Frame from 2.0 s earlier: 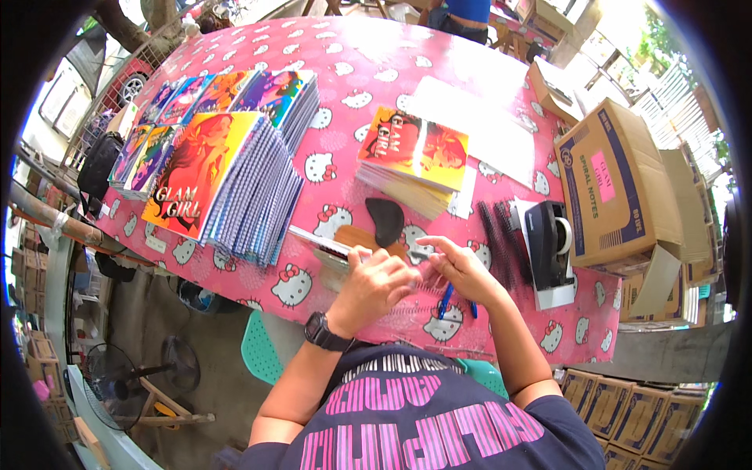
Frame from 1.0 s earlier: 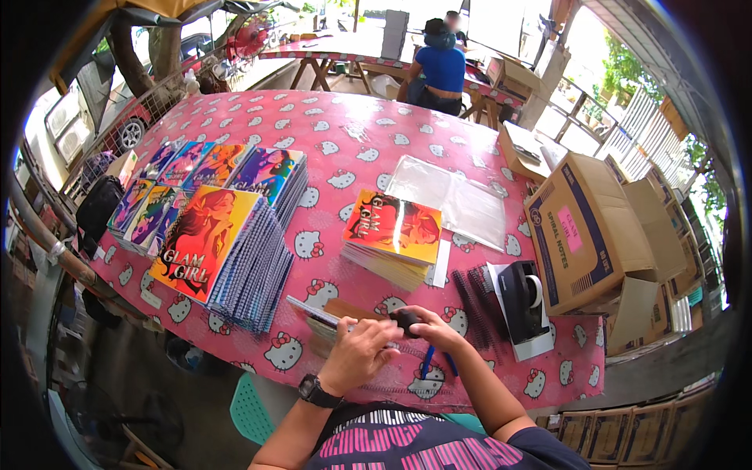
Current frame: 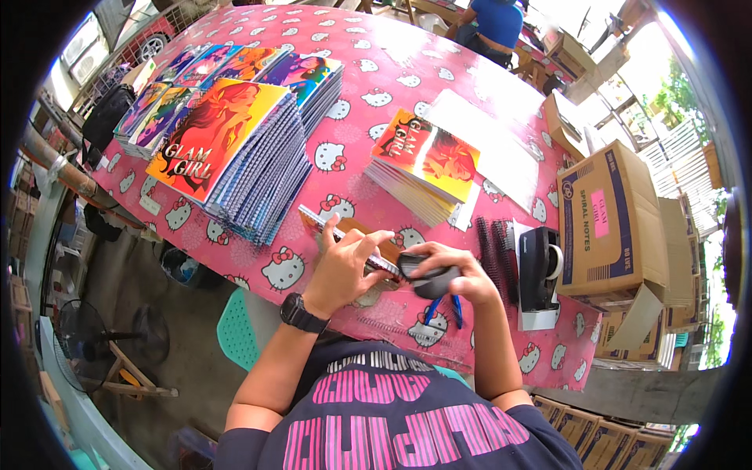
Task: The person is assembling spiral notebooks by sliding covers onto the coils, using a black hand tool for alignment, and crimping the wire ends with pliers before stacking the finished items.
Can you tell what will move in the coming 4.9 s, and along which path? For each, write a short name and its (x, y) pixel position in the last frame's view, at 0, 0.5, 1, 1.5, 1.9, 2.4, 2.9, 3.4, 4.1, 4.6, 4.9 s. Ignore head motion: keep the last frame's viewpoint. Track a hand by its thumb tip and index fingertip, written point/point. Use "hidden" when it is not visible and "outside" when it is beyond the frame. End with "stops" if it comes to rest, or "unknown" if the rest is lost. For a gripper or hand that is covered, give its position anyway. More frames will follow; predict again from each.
black hand tool: (428, 274) (412, 253) (386, 236) (380, 224) (365, 221) (362, 212) (374, 208) stops
orange Glam Girl notebook: (350, 244) (356, 247) (350, 251) (358, 248) (364, 252) (367, 251) (373, 267) (342, 205) (223, 134) (224, 136) (217, 134)
black spiral coil: (411, 283) (394, 266) (374, 259) (370, 250) (368, 249) (371, 246) (361, 241) (341, 154) (254, 150) (254, 155) (247, 148)
left hand: (383, 274)/(391, 234) (376, 263)/(374, 221) (342, 240)/(304, 194) (320, 223)/(310, 197) (321, 221)/(317, 199) (326, 223)/(325, 203) (369, 244)/(350, 225) (330, 229)/(266, 180) (154, 156)/(170, 147) (150, 161)/(169, 146) (125, 186)/(128, 168)
right hand: (434, 279)/(419, 264) (426, 267)/(405, 253) (387, 256)/(381, 237) (375, 238)/(372, 223) (368, 224)/(364, 213) (361, 226)/(358, 205) (361, 244)/(372, 229) (447, 159)/(431, 154) (292, 76)/(284, 86) (295, 83)/(286, 79) (362, 103)/(370, 93)

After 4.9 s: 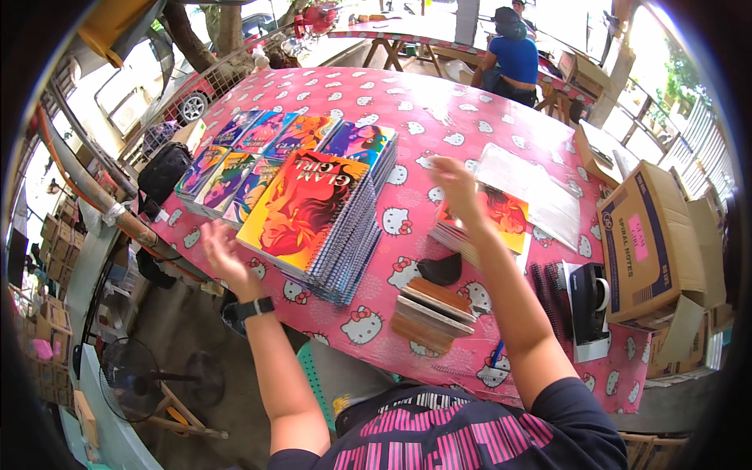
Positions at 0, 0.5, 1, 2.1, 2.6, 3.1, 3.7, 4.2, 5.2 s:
black hand tool: (441, 269) (441, 269) (441, 269) (441, 269) (441, 269) (441, 269) (441, 269) (453, 282) (493, 315)
orange Glam Girl notebook: (496, 215) (516, 222) (455, 293) (429, 299) (423, 294) (419, 295) (416, 296) (410, 294) (445, 312)
black spiral coil: hidden hidden hidden (562, 283) (506, 322) (502, 321) (494, 328) (487, 325) (487, 331)
left hand: (210, 244)/(209, 227) (419, 264)/(403, 236) (393, 277)/(393, 269) (475, 327)/(466, 290) (470, 322)/(474, 310) (466, 322)/(471, 315) (482, 326)/(479, 317) (477, 327)/(476, 318) (443, 300)/(441, 261)
right hand: (428, 174)/(433, 163) (538, 241)/(543, 244) (478, 326)/(486, 306) (564, 287)/(565, 274) (493, 328)/(490, 315) (491, 323)/(490, 314) (466, 283)/(464, 268) (453, 299)/(461, 271) (515, 326)/(480, 314)

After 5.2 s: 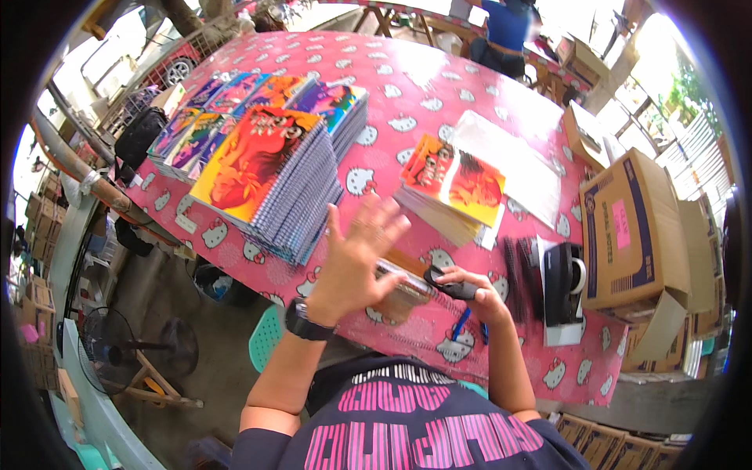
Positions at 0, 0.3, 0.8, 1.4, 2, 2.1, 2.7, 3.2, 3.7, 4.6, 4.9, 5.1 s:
black hand tool: (450, 283) (445, 290) (425, 258) (418, 254) (394, 241) (383, 242) (406, 234) (413, 234) stops
orange Glam Girl notebook: (397, 276) (370, 261) (387, 270) (391, 266) (393, 269) (395, 267) (398, 268) (410, 271) (409, 273) (246, 162) (251, 162) (260, 159)
black spiral coil: (444, 301) (429, 292) (425, 285) (401, 267) (398, 267) (399, 265) (407, 261) (411, 259) (406, 265) (280, 169) (284, 170) (290, 173)
left hand: (396, 263)/(394, 220) (405, 288)/(411, 270) (387, 274)/(385, 231) (354, 246)/(341, 220) (350, 247)/(348, 228) (349, 244)/(347, 226) (356, 244)/(359, 229) (401, 265)/(396, 253) (408, 267)/(401, 237) (202, 189)/(183, 179) (195, 179)/(201, 169) (194, 176)/(203, 162)
right hand: (475, 297)/(439, 282) (451, 307)/(437, 286) (429, 273)/(427, 259) (426, 257)/(415, 252) (402, 241)/(396, 236) (401, 243)/(389, 240) (402, 243)/(403, 222) (404, 264)/(406, 248) (415, 272)/(403, 251) (335, 127)/(334, 115) (306, 111)/(304, 111) (317, 109)/(315, 102)

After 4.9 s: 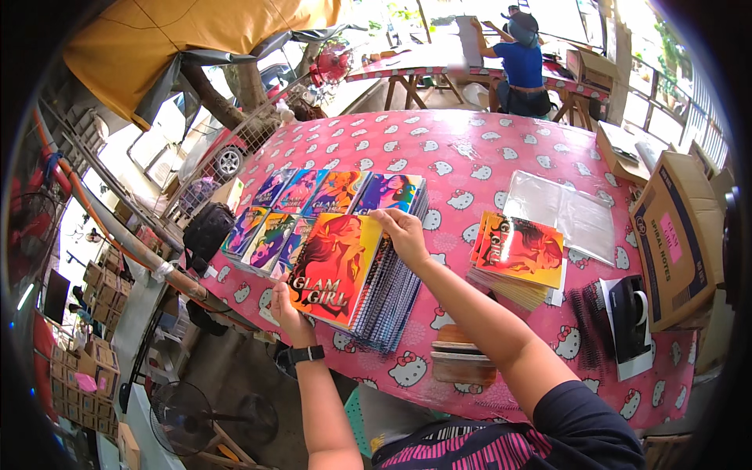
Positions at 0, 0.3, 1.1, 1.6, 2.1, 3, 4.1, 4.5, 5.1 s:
black hand tool: (489, 313) (489, 313) (489, 313) (489, 313) (489, 313) (489, 313) (489, 313) (482, 310) (517, 336)
orange Glam Girl notebook: (521, 249) (521, 249) (488, 298) (461, 332) (448, 342) (443, 339) (441, 339) (436, 336) (441, 339)
black spiral coil: hidden hidden hidden hidden hidden (539, 350) (526, 371) stops
left hand: (282, 284)/(285, 273) (279, 281)/(286, 267) (440, 300)/(422, 277) (422, 340)/(416, 331) (417, 324)/(414, 313) (520, 357)/(510, 343) (512, 370)/(515, 361) stops
right hand: (376, 215)/(372, 213) (384, 210)/(381, 204) (546, 310)/(551, 304) (518, 349)/(523, 341) (502, 346)/(493, 341) (540, 354)/(535, 335) (524, 360)/(517, 344) (476, 326)/(483, 293) (514, 344)/(516, 319)

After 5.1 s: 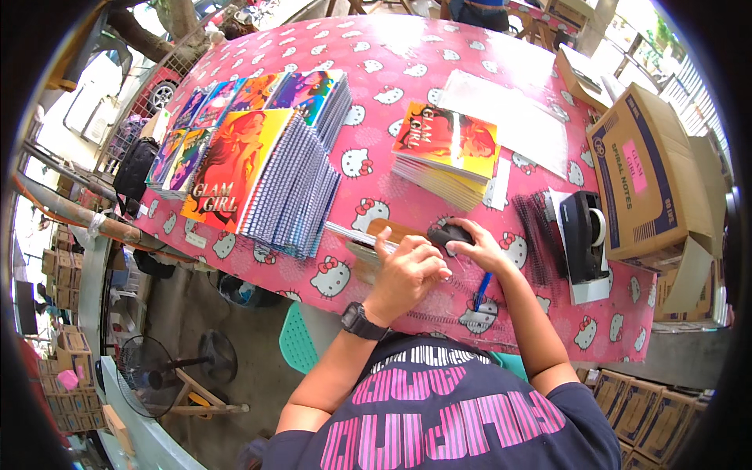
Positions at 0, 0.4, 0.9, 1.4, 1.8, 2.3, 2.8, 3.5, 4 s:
black hand tool: (449, 239) (471, 261) (451, 257) (423, 246) (423, 236) (397, 235) (375, 219) (407, 219) (407, 219)
orange Glam Girl notebook: (364, 243) (378, 246) (378, 246) (374, 254) (388, 248) (385, 250) (389, 249) (401, 257) (383, 264)
black spiral coil: (458, 282) (460, 279) (436, 272) (433, 274) (421, 268) (395, 263) (390, 253) (403, 252) (369, 244)
left hand: (446, 277)/(446, 266) (426, 269)/(427, 250) (408, 259)/(405, 226) (369, 245)/(323, 214) (352, 234)/(339, 214) (350, 232)/(337, 213) (351, 236)/(343, 218) (369, 234)/(363, 221) (387, 241)/(375, 233)
right hand: (448, 248)/(450, 221) (505, 276)/(460, 261) (476, 270)/(449, 256) (439, 259)/(422, 244) (454, 241)/(421, 237) (422, 241)/(398, 236) (389, 231)/(380, 222) (389, 231)/(390, 208) (385, 243)/(392, 227)

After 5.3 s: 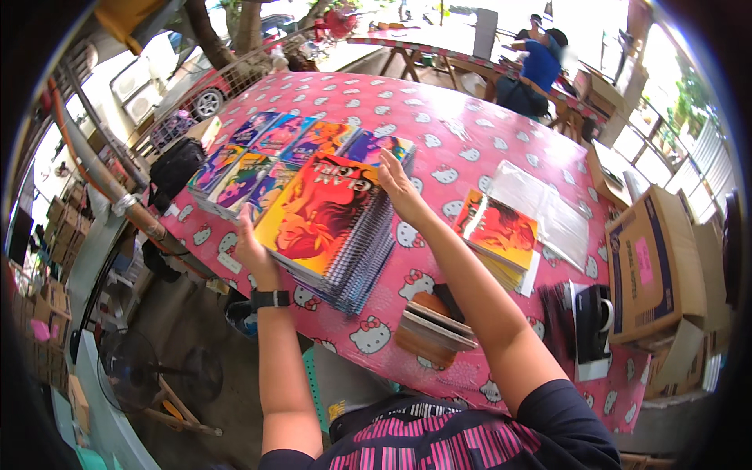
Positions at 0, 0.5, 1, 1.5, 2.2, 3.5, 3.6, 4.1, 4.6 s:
orange Glam Girl notebook: (498, 229) (509, 237) (457, 310) (447, 318) (437, 319) (425, 313) (426, 313) (419, 313) (417, 315)
black spiral coil: hidden hidden hidden hidden (553, 310) (503, 335) (504, 336) (497, 345) (492, 352)
left hand: (239, 220)/(249, 206) (386, 288)/(375, 271) (398, 289)/(398, 273) (397, 297)/(399, 287) (479, 350)/(466, 306) (474, 337)/(479, 332) (476, 338)/(481, 331) (484, 344)/(483, 337) (482, 349)/(480, 339)
right hand: (377, 169)/(380, 152) (533, 262)/(537, 268) (479, 341)/(487, 323) (475, 349)/(477, 340) (553, 322)/(557, 299) (496, 341)/(497, 335) (495, 343)/(494, 335) (463, 313)/(448, 290) (461, 333)/(448, 302)

